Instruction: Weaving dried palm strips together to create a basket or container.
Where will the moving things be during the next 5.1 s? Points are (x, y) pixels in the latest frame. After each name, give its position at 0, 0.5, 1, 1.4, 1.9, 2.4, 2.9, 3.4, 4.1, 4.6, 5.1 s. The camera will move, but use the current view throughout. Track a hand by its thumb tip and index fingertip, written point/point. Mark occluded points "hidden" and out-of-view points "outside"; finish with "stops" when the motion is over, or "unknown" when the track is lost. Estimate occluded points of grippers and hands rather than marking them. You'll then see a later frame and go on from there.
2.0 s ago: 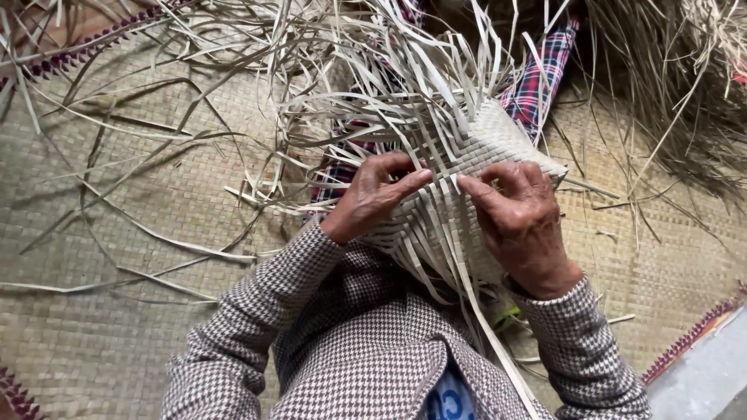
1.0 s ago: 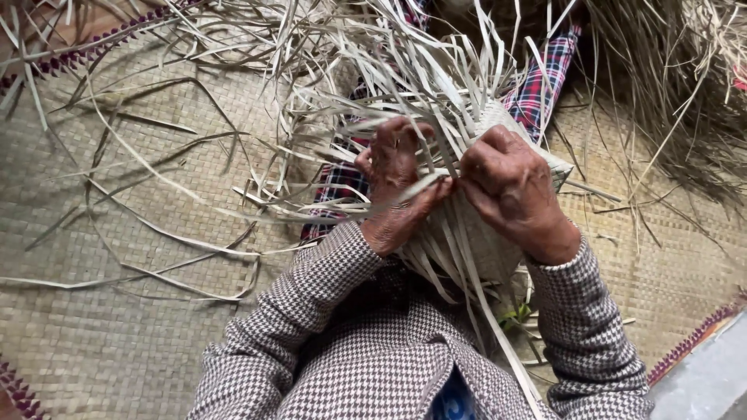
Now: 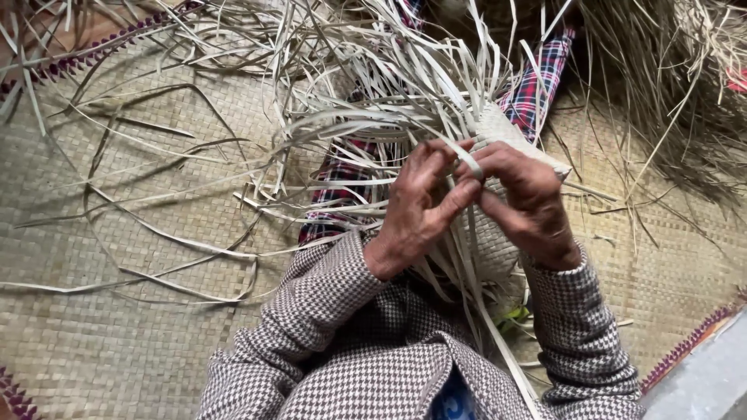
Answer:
left hand: (433, 148)/(373, 112) (143, 155)/(124, 136) (259, 138)/(247, 102) (431, 177)/(424, 187) (435, 187)/(426, 206) (424, 199)/(426, 212) (425, 195)/(426, 208) (421, 195)/(420, 204) (421, 196)/(422, 206) (421, 190)/(422, 205) (417, 184)/(418, 202)
right hand: (508, 150)/(505, 149) (473, 163)/(470, 152) (465, 171)/(458, 167) (467, 171)/(456, 170) (466, 172)/(457, 172) (460, 166)/(462, 164) (462, 168)/(457, 164) (427, 172)/(428, 174) (420, 241)/(419, 236) (437, 210)/(448, 210) (429, 220)/(441, 216)

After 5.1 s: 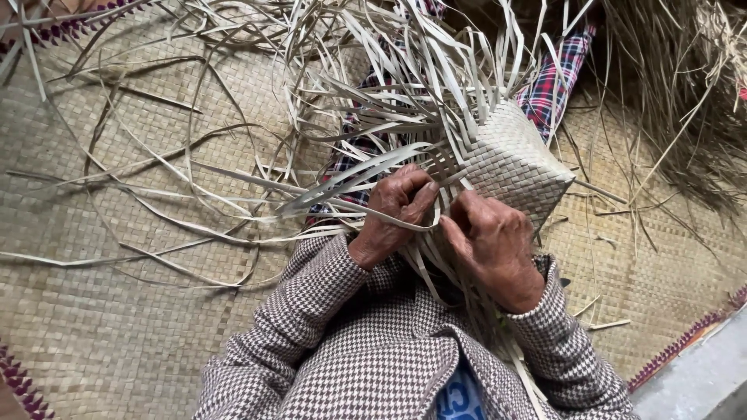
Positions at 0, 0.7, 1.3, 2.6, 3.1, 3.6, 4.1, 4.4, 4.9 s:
left hand: (433, 181)/(433, 199) (437, 181)/(436, 187) (437, 185)/(441, 186) (440, 179)/(444, 183) (447, 180)/(448, 182) (447, 184)/(454, 183) (441, 186)/(441, 186) (434, 183)/(435, 177) (440, 181)/(440, 184)
right hand: (442, 218)/(456, 215) (439, 199)/(418, 176) (442, 164)/(451, 169) (458, 202)/(467, 204) (454, 214)/(465, 212) (443, 177)/(445, 188) (516, 146)/(481, 139) (441, 173)/(439, 165) (439, 214)/(438, 214)

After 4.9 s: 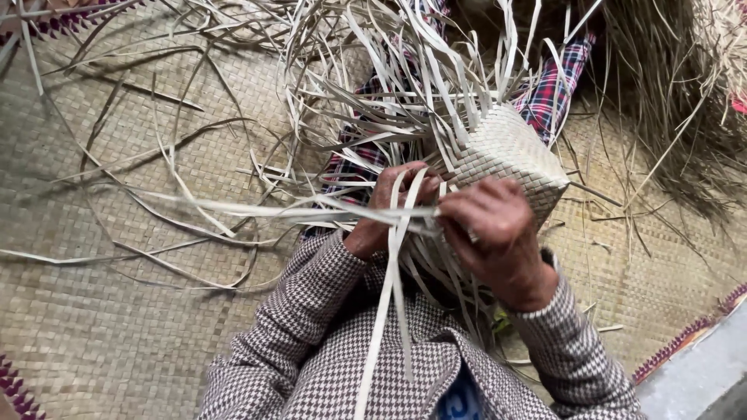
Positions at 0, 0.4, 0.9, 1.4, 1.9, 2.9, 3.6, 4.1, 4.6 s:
left hand: (440, 182)/(440, 185) (444, 182)/(446, 181) (442, 185)/(443, 184) (442, 181)/(442, 178) (441, 182)/(438, 177) (449, 183)/(452, 175) (449, 181)/(452, 180) (446, 182)/(446, 152) (334, 30)/(335, 37)
right hand: (440, 215)/(439, 215) (461, 208)/(473, 206) (459, 206)/(449, 205) (451, 161)/(433, 171) (456, 166)/(453, 163) (449, 161)/(453, 160) (503, 168)/(490, 134) (399, 247)/(406, 240) (435, 310)/(444, 302)

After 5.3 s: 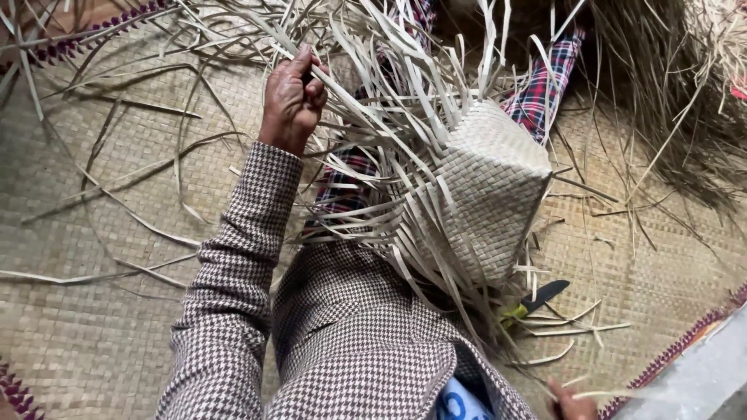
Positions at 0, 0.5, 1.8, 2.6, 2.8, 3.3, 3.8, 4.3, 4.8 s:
left hand: (300, 48)/(307, 61) (406, 177)/(401, 191) (440, 185)/(426, 169) (442, 179)/(435, 158) (452, 165)/(451, 152) outside unknown
right hand: (561, 371)/(562, 382) (617, 233)/(628, 239) (449, 175)/(443, 168) (474, 118)/(471, 142) (471, 128)/(468, 148) (469, 133)/(486, 164) (480, 131)/(503, 168) (476, 162)/(461, 143) (467, 171)/(466, 162)

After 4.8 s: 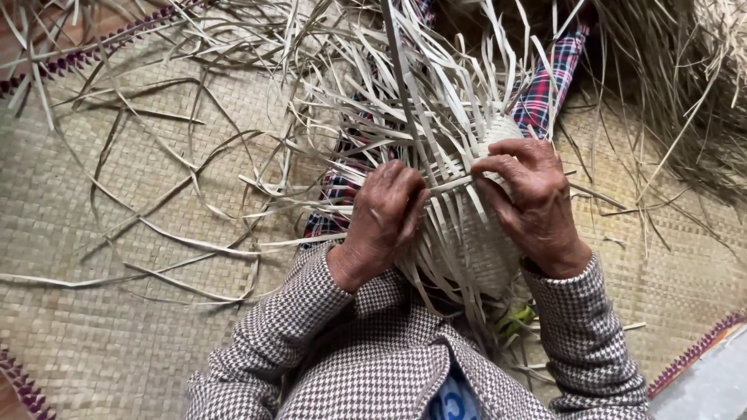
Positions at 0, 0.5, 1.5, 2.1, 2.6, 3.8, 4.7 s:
partly woven palm basket: (476, 201) (477, 196) (466, 196) (465, 196) (469, 196) (466, 190) (464, 189)
left hand: (427, 187)/(420, 191) (427, 190)/(421, 201) (415, 195)/(419, 203) (422, 199)/(423, 204) (421, 203)/(423, 207) (415, 202)/(418, 205) (414, 190)/(419, 195)
right hand: (474, 178)/(473, 169) (469, 177)/(476, 165) (447, 197)/(466, 202) (451, 191)/(461, 192) (418, 186)/(423, 187) (422, 233)/(416, 231) (421, 213)/(444, 215)

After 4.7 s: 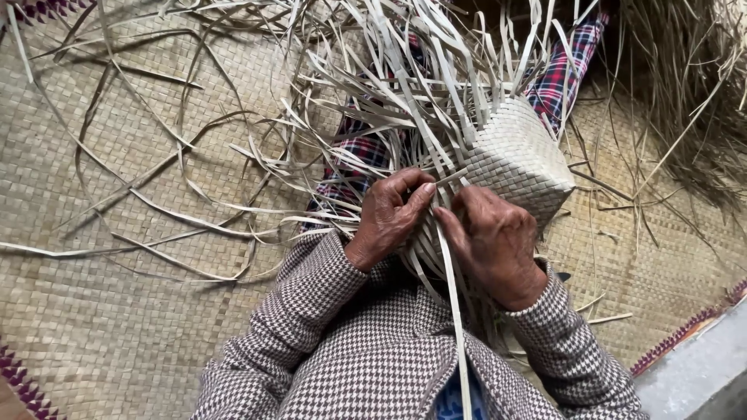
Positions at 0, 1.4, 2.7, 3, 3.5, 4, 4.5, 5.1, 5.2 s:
left hand: (432, 184)/(437, 189) (438, 188)/(439, 194) (438, 186)/(442, 190) (436, 184)/(439, 185) (438, 186)/(438, 190) (435, 183)/(437, 181) (438, 187)/(438, 194) (447, 189)/(449, 198) (445, 189)/(443, 196)
right hand: (438, 209)/(462, 212) (449, 163)/(456, 168) (452, 219)/(471, 221) (457, 212)/(464, 220) (444, 198)/(441, 201) (539, 175)/(454, 178) (446, 157)/(447, 160) (419, 166)/(425, 165) (429, 177)/(433, 176)

